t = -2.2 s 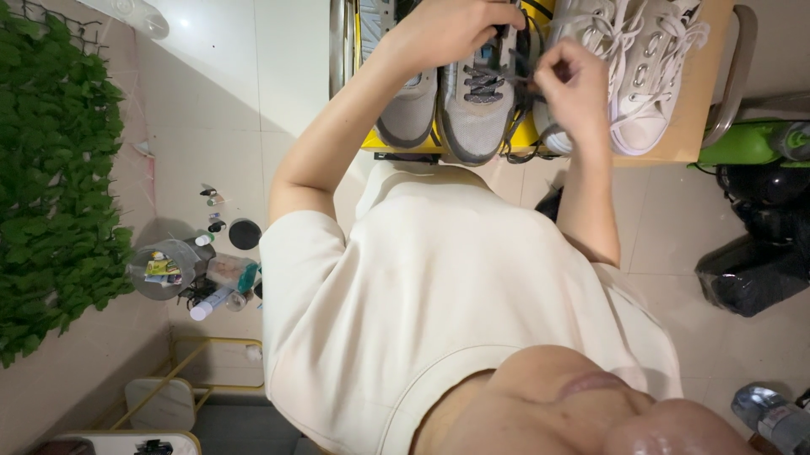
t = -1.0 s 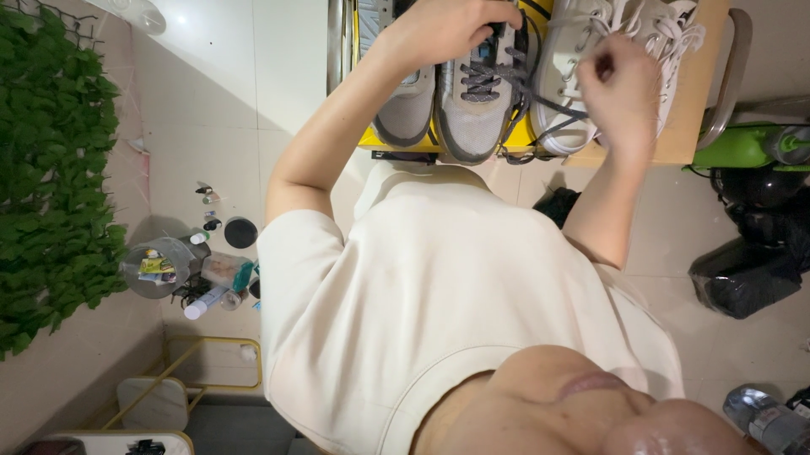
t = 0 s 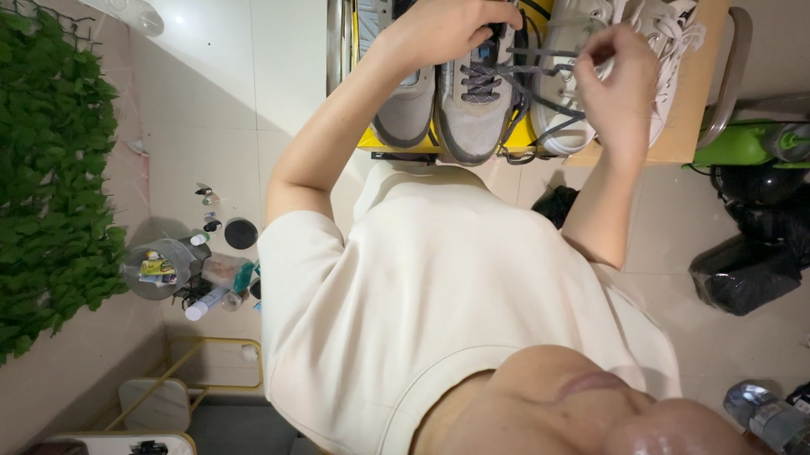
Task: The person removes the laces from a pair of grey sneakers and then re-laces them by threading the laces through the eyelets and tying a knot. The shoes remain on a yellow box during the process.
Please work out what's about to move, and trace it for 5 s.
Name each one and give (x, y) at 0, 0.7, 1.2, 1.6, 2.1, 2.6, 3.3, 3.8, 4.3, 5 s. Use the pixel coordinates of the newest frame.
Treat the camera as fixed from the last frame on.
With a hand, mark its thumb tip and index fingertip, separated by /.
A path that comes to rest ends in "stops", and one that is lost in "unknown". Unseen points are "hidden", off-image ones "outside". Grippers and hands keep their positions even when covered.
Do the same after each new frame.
dark grey shoelace: (524, 76) (505, 74) (516, 75) (529, 73) (503, 75) (520, 78) (513, 80) (519, 81) (508, 79) (509, 58)
left hand: (488, 36)/(513, 20) (484, 38)/(511, 23) (485, 36)/(513, 20) (482, 32)/(513, 20) (493, 30)/(510, 22) (487, 25)/(510, 20) (480, 43)/(510, 25) (508, 35)/(507, 25) unknown
right hand: (594, 66)/(593, 58) (526, 62)/(535, 41) (546, 59)/(554, 56) (616, 60)/(620, 56) (517, 52)/(528, 43) (557, 62)/(560, 59) (554, 66)/(563, 40) (573, 64)/(578, 57) (526, 82)/(542, 70) (548, 3)/outside

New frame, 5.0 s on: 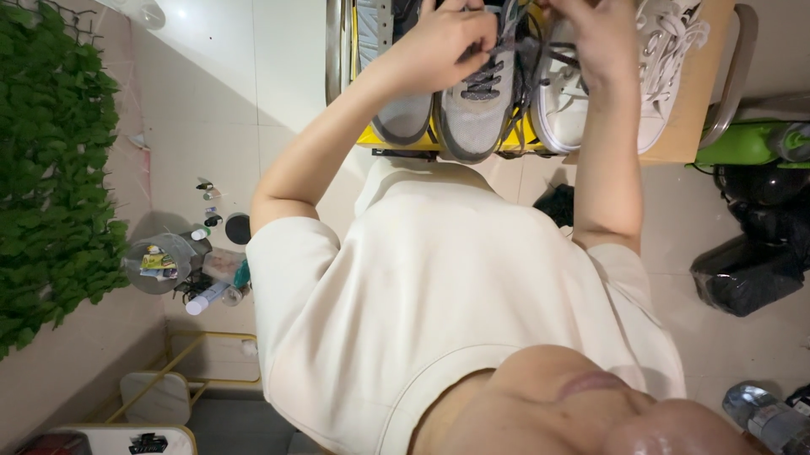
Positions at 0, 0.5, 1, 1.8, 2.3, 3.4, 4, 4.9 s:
dark grey shoelace: (513, 53) (488, 70) (493, 62) (483, 77) (482, 78) (493, 88) (479, 84) (501, 86)
right hand: outside (499, 70)/(508, 46) (562, 8)/outside (494, 80)/(498, 72) (480, 76)/(487, 69) (509, 105)/(508, 96) (478, 91)/(487, 85) (521, 125)/(527, 115)

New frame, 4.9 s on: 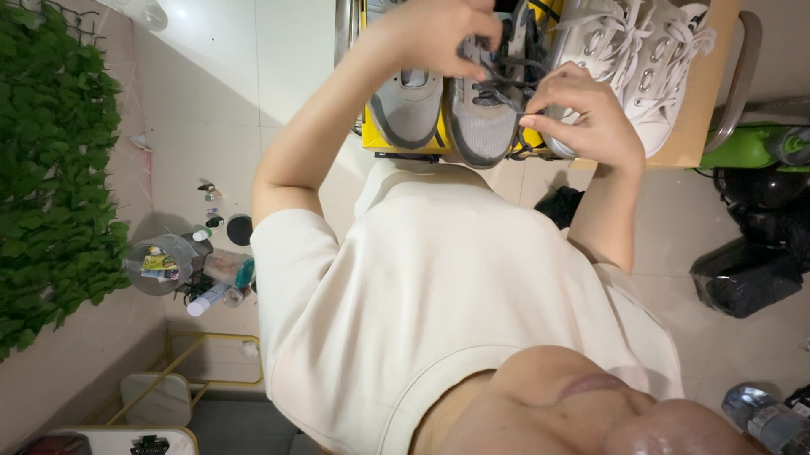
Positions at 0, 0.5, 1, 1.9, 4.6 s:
dark grey shoelace: (504, 86) (497, 97) (489, 90) (504, 87) (488, 89)
right hand: (523, 125)/(530, 116) (508, 122)/(514, 110) (499, 112)/(502, 106) (549, 94)/(558, 99) (480, 85)/(494, 85)

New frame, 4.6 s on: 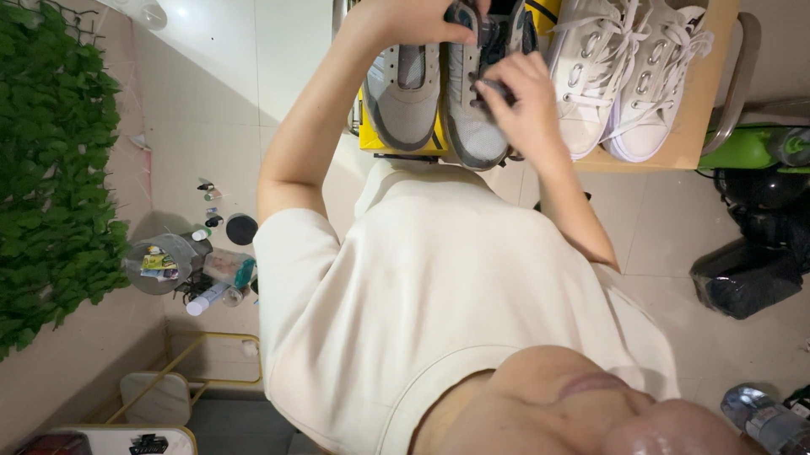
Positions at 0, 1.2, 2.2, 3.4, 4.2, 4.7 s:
dark grey shoelace: (487, 88) (506, 94) (486, 93) (488, 85) (491, 96) (507, 80)
left hand: (472, 43)/(476, 16) (468, 56)/(471, 35) (484, 61)/(486, 31) (468, 58)/(475, 45) (463, 61)/(489, 43) (489, 63)/(494, 42)
right hand: (480, 84)/(493, 84) (548, 122)/(547, 120) (482, 94)/(492, 87) (484, 87)/(498, 81) (479, 98)/(489, 97) (616, 24)/(635, 6)

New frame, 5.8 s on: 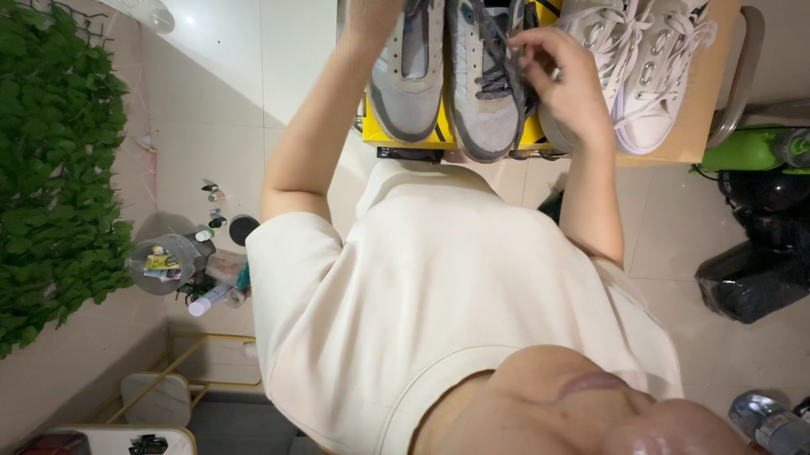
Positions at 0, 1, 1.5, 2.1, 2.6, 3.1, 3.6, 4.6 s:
dark grey shoelace: (501, 66) (507, 76) (507, 71) (502, 71) (497, 87) (504, 82) (519, 87) (528, 87)
right hand: (523, 66)/(515, 44) outside/(539, 7) (589, 2)/(588, 2) (513, 70)/(519, 60) (511, 94)/(512, 88) (519, 65)/(525, 69) (556, 106)/(561, 105) (604, 85)/(612, 94)

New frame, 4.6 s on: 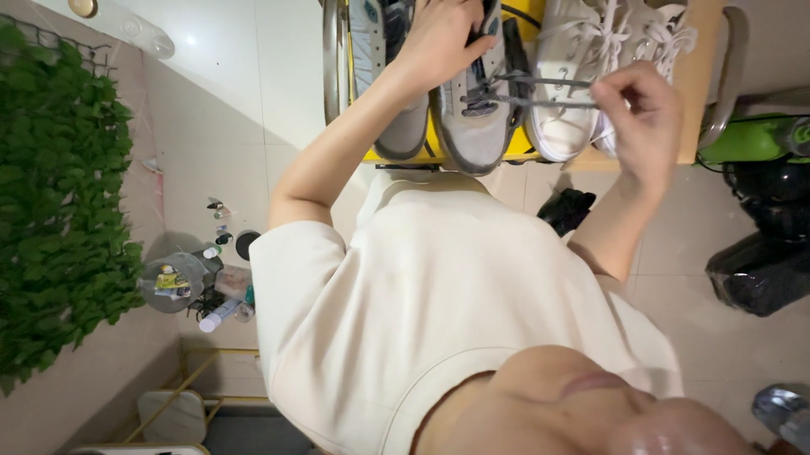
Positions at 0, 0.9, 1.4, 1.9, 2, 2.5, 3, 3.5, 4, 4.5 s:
dark grey shoelace: (519, 94) (524, 96) (490, 100) (494, 88) (495, 89) (499, 108) (495, 95) (481, 115) (471, 114) (465, 113)
grey sneaker: (473, 88) (455, 82) (448, 77) (453, 70) (454, 70) (458, 65) (461, 73) (448, 74) (453, 79) (459, 74)
left hand: (490, 41)/(473, 28) (500, 94)/(494, 81) (485, 88)/(490, 77) (473, 92)/(486, 70) (476, 90)/(488, 65) (500, 72)/(504, 61) (489, 67)/(506, 30) (477, 35)/(455, 26) (444, 80)/(448, 63) (440, 96)/(448, 76)
right hand: (592, 89)/(601, 98) (571, 93)/(568, 105) (486, 88)/(483, 78) (514, 90)/(518, 81) (531, 94)/(536, 84) (524, 100)/(553, 57) (513, 80)/(509, 65) (578, 88)/(573, 56) (474, 105)/(476, 90) (464, 114)/(466, 101)

